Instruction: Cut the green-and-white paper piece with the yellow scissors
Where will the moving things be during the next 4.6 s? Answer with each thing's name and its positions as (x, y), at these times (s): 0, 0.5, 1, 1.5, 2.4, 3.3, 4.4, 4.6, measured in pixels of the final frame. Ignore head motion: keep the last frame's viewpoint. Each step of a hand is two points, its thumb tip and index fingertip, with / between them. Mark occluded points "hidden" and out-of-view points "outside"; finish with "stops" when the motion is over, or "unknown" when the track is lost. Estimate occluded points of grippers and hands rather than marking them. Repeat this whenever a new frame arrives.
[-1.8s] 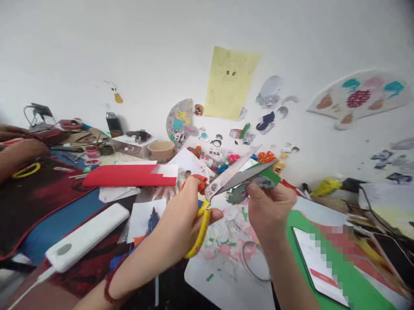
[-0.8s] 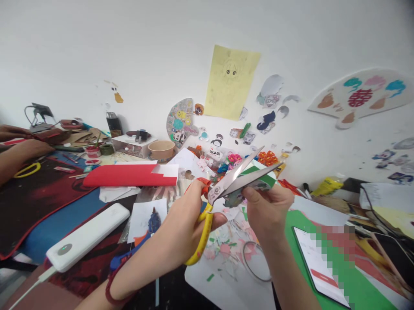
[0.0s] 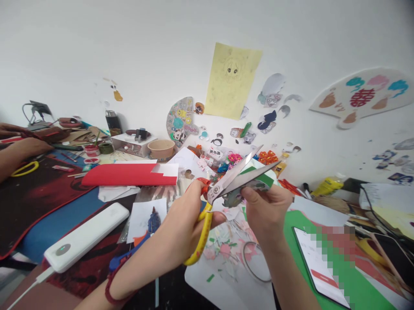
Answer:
scissors with yellow and red handles: (215, 190) (214, 190) (212, 193) (212, 198) (215, 205) (212, 199) (211, 205) (210, 205)
green-and-white paper piece: (251, 182) (252, 182) (255, 188) (257, 193) (265, 199) (259, 193) (260, 198) (261, 200)
left hand: (218, 210)/(210, 201) (216, 208)/(207, 200) (213, 210)/(198, 202) (204, 213)/(194, 204) (206, 218)/(197, 214) (203, 213)/(194, 206) (200, 214)/(193, 210) (197, 214)/(190, 212)
right hand: (240, 187)/(242, 182) (240, 187)/(242, 191) (246, 191)/(250, 190) (252, 198)/(257, 195) (260, 201)/(264, 203) (253, 197)/(258, 194) (255, 203)/(258, 201) (255, 204)/(259, 206)

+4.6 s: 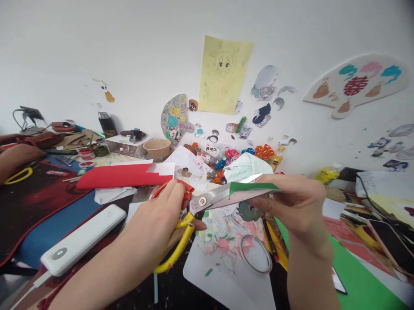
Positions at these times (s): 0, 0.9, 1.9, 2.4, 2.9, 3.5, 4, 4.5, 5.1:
scissors with yellow and red handles: (202, 201) (202, 207) hidden hidden (202, 212) (204, 199) stops
green-and-white paper piece: (250, 194) (254, 197) (258, 203) (260, 205) (260, 204) (251, 194) (246, 187) (245, 185) (249, 186)
right hand: (245, 198)/(248, 200) (249, 207)/(254, 209) (256, 205)/(269, 215) (257, 205)/(273, 219) (254, 206)/(263, 216) (245, 200)/(246, 201) (240, 195)/(243, 196) (238, 193)/(243, 201) (239, 194)/(245, 188)

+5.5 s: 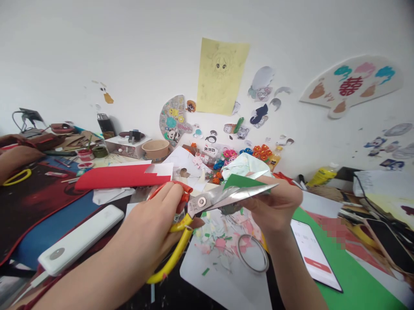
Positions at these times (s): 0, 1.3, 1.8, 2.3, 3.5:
scissors with yellow and red handles: (201, 201) (200, 201) (197, 200) (195, 204) (193, 208)
green-and-white paper piece: (241, 187) (238, 187) (223, 188) (218, 193) (226, 197)
left hand: (189, 212)/(180, 213) (191, 210)/(182, 212) (184, 215)/(178, 209) (185, 212)/(176, 211) (179, 217)/(175, 213)
right hand: (236, 195)/(237, 194) (234, 197)/(231, 197) (221, 196)/(219, 196) (218, 197)/(217, 197) (223, 203)/(223, 205)

